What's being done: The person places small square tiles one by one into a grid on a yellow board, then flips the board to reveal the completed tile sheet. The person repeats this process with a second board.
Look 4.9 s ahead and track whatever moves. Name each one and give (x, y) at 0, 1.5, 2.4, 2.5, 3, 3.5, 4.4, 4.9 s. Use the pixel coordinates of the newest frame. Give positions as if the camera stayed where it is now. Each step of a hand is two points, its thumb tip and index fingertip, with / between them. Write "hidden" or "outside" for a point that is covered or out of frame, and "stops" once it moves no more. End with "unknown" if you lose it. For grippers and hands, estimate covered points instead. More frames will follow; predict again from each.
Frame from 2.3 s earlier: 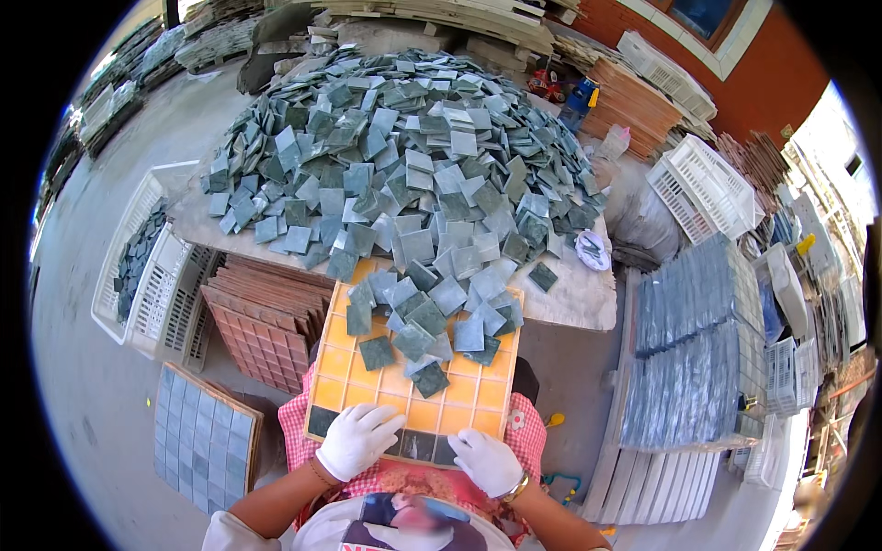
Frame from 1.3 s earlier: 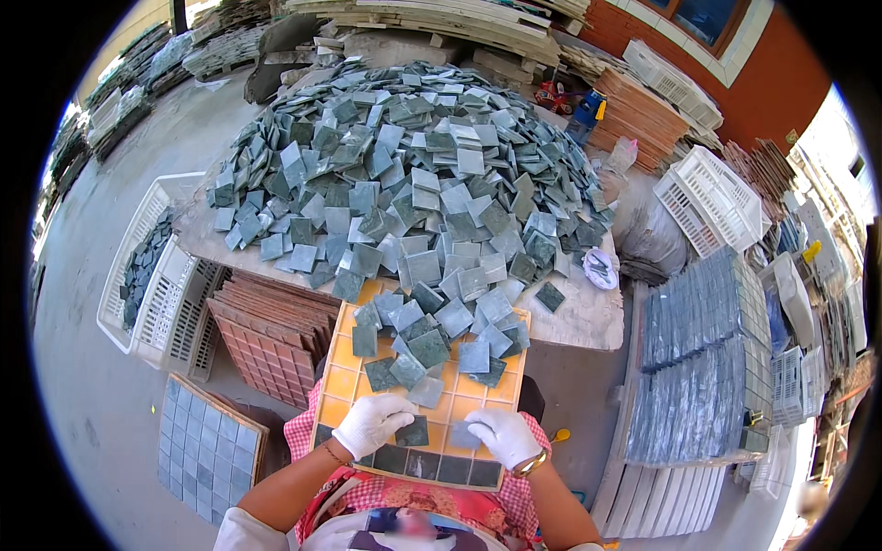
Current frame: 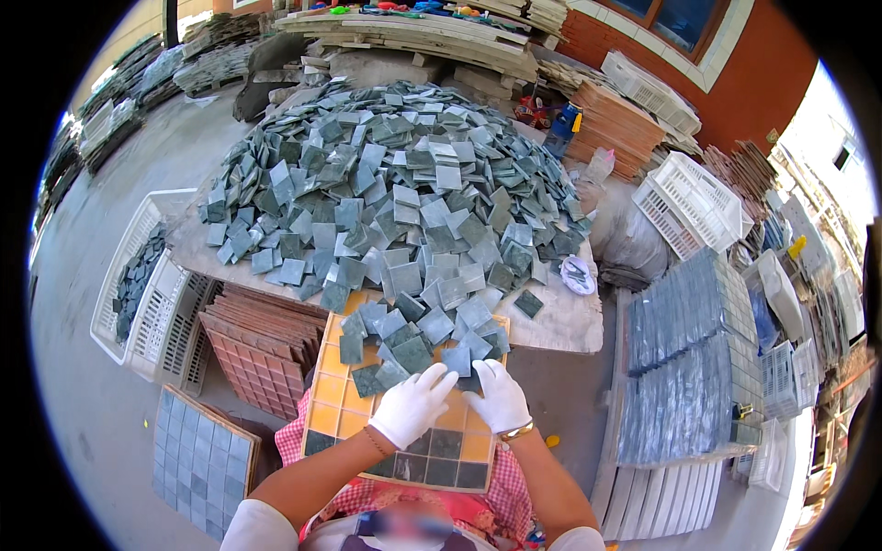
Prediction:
gray-green square tile: (391, 373) (393, 389) (418, 410) (415, 410) (379, 428) (358, 427) stops
dark green square tile: (368, 380) (368, 380) (368, 380) (368, 380) (368, 380) (368, 380) (339, 387) (316, 424)
green square stone tile: (351, 349) (351, 349) (351, 349) (351, 349) (351, 349) (351, 349) (327, 357) (333, 361)
left hand: (446, 406)/(452, 374) (373, 411)/(382, 400) (395, 460)/(403, 428) (399, 462)/(405, 427) (354, 485)/(361, 461) (354, 482)/(368, 460) (334, 400)/(321, 363) (347, 381)/(330, 345)
right hand: (466, 394)/(478, 364) (412, 412)/(418, 381) (426, 431)/(436, 400) (424, 430)/(435, 399) (390, 443)/(396, 410) (369, 442)/(368, 420) (363, 403)/(363, 370) (379, 387)/(384, 355)

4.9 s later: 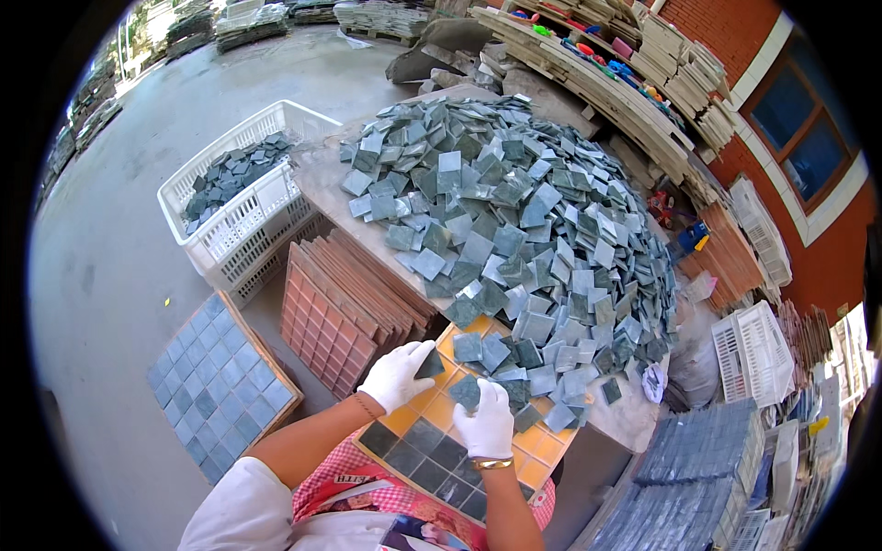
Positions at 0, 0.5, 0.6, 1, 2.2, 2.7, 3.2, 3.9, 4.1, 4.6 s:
green square stone tile: (430, 365) (413, 391) (411, 390) (416, 388) hidden (418, 391) stops
dark green veined tile: hidden (507, 391) (507, 391) (507, 391) (468, 400) (433, 406) hidden hidden hidden hidden
light gray square tile: (489, 433) (489, 433) (489, 433) (489, 433) (489, 433) (489, 433) (486, 433) (467, 439) (467, 431) (469, 429)
green square stone tile: (526, 417) (526, 417) (526, 417) (526, 417) (526, 417) (526, 417) (526, 417) (526, 417) (532, 423) (492, 447)
left hand: (430, 387)/(431, 348) (380, 437)/(390, 396) (380, 435)/(390, 397) (399, 439)/(401, 395) (418, 410)/(427, 377) (409, 426)/(414, 389) (454, 436)/(465, 394) (449, 457)/(461, 420) (449, 440)/(470, 414) (441, 458)/(457, 420)
right hand: (457, 405)/(478, 380) (413, 410)/(421, 382) (410, 409)/(418, 382) (415, 408)/(424, 381) (487, 394)/(482, 380) (437, 414)/(446, 399) (474, 448)/(502, 430) (492, 450)/(510, 437) (507, 434)/(534, 413) (471, 463)/(491, 436)

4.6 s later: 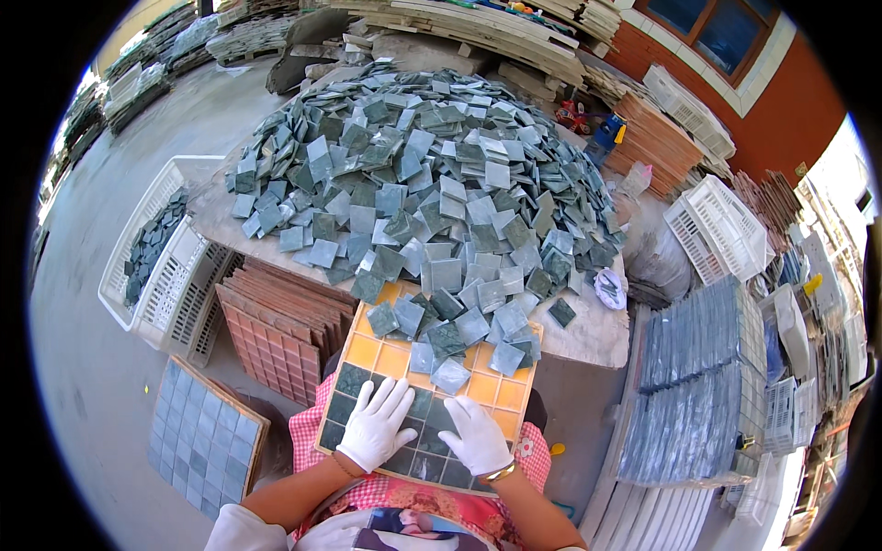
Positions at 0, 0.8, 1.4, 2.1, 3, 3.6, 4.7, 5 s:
light gray square tile: (449, 376) (448, 381) (488, 416) (478, 419) (474, 419) hidden hidden hidden
gray square stone tile: hidden hidden (446, 373) (446, 373) (451, 380) (482, 401) (481, 391) hidden
blue-gray square tile: (506, 360) (506, 360) (506, 360) (506, 360) (508, 415) (500, 424) (500, 425) hidden
left hand: (412, 437)/(411, 395) (441, 450)/(444, 407) (402, 433)/(393, 391) (416, 462)/(427, 427) (441, 393)/(448, 362) (472, 415)/(484, 385) (473, 398)/(483, 378) (482, 423)/(494, 393)
right hand: (443, 433)/(451, 400) (452, 387)/(468, 362) (495, 413)/(495, 403) (474, 441)/(478, 431) (504, 430)/(513, 421) (503, 434)/(507, 409) (509, 393)/(514, 384) (502, 397)/(512, 390)

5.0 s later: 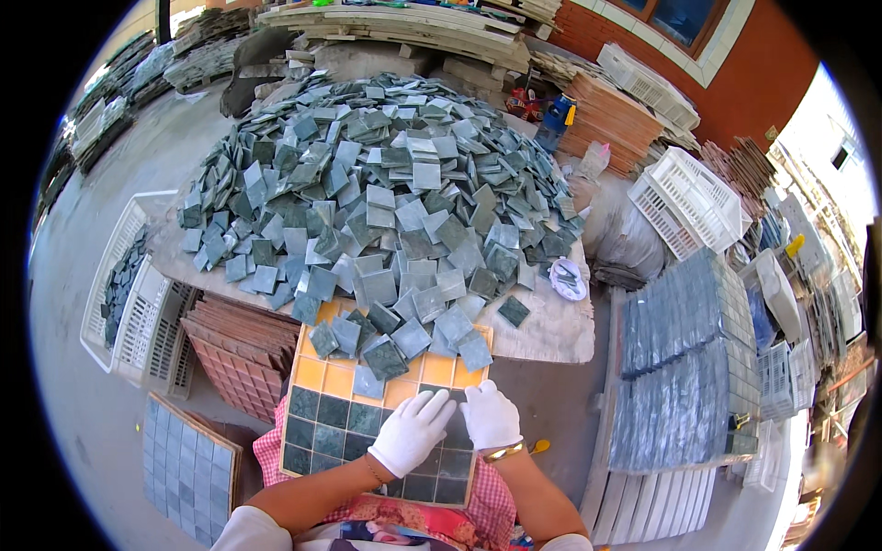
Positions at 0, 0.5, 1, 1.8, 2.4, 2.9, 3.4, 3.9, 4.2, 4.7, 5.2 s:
gray-green square tile: (474, 351) (490, 356) (420, 393) (408, 390) (392, 405) hidden hidden hidden hidden hidden hidden
dark green veined tile: (384, 360) (384, 360) (364, 377) (312, 392) hidden hidden hidden hidden hidden hidden hidden
gray-green square tile: hidden hidden (324, 340) (324, 340) (324, 340) (324, 340) (324, 340) (333, 340) (314, 369) (321, 374) hidden
blue-gray square tile: hidden hidden hidden hidden (273, 345) (273, 345) (273, 345) (273, 345) (273, 345) (283, 353) (247, 341)
left hand: (443, 433)/(450, 402) (426, 411)/(423, 367) (375, 382)/(368, 354) (332, 408)/(332, 376) (354, 401)/(359, 372) (355, 400)/(357, 374) (352, 390)/(352, 381) (344, 355)/(332, 319) (315, 380)/(322, 349) (328, 390)/(326, 362) (342, 415)/(336, 377)
right hand: (461, 404)/(472, 397) (478, 373)/(497, 341) (433, 384)/(427, 375) (402, 401)/(411, 370) (390, 420)/(396, 399) (391, 383)/(401, 361) (396, 391)/(391, 363) (387, 404)/(384, 372) (400, 416)/(399, 391) (363, 369)/(367, 337) (334, 348)/(340, 343)

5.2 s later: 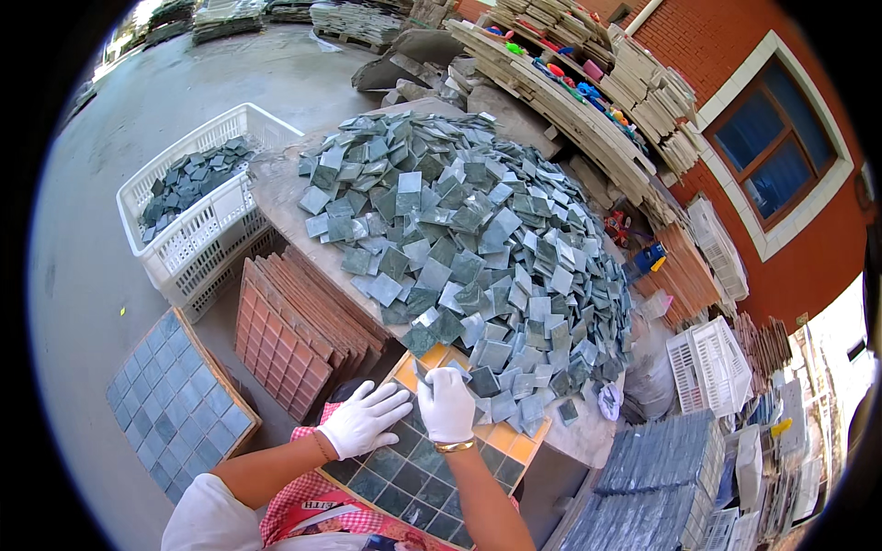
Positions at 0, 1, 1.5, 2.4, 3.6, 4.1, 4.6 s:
left hand: (393, 440)/(406, 407) (426, 374)/(436, 331) (468, 347)/(478, 295) (426, 424)/(435, 403) (420, 400)/(432, 371) (429, 437)/(437, 404) (396, 415)/(398, 392)
right hand: (420, 383)/(431, 382) (472, 383)/(476, 364) (506, 364)/(519, 351) (451, 405)/(464, 392) (448, 387)/(451, 372) (477, 364)/(486, 358) (430, 379)/(436, 371)

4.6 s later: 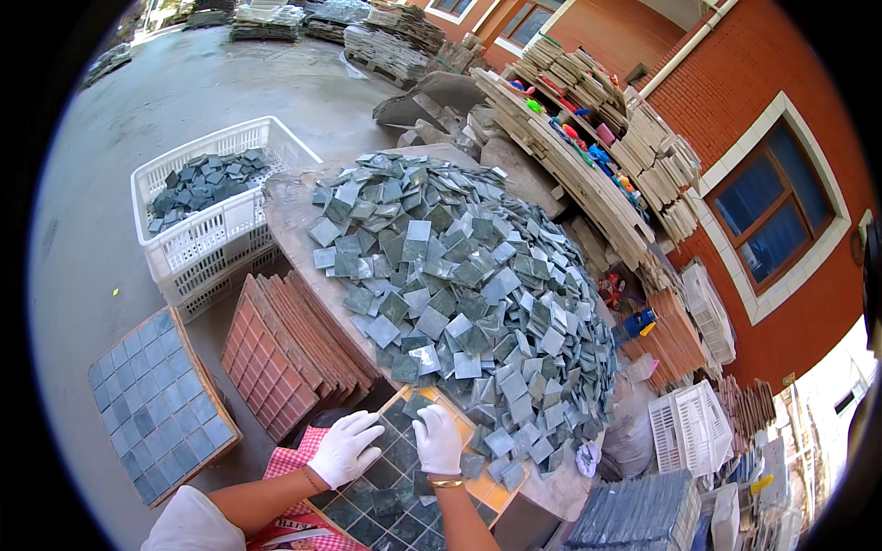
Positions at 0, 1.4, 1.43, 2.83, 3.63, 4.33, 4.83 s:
gray square stone tile: hidden (385, 501) (385, 501) (418, 480) (430, 443) (436, 447) (436, 447)
gray-green square tile: hidden hidden hidden hidden hidden (467, 458) (450, 462)
left hand: (377, 451)/(382, 429) (402, 403)/(402, 365) (401, 411)/(401, 373) (424, 441)/(433, 400) (405, 453)/(424, 430) (415, 485)/(432, 458) (401, 493)/(416, 469)
right hand: (413, 421)/(421, 414) (406, 490)/(438, 466) (407, 490)/(438, 466) (416, 498)/(434, 475) (437, 450)/(437, 437) (461, 465)/(474, 452) (446, 466)/(458, 455)

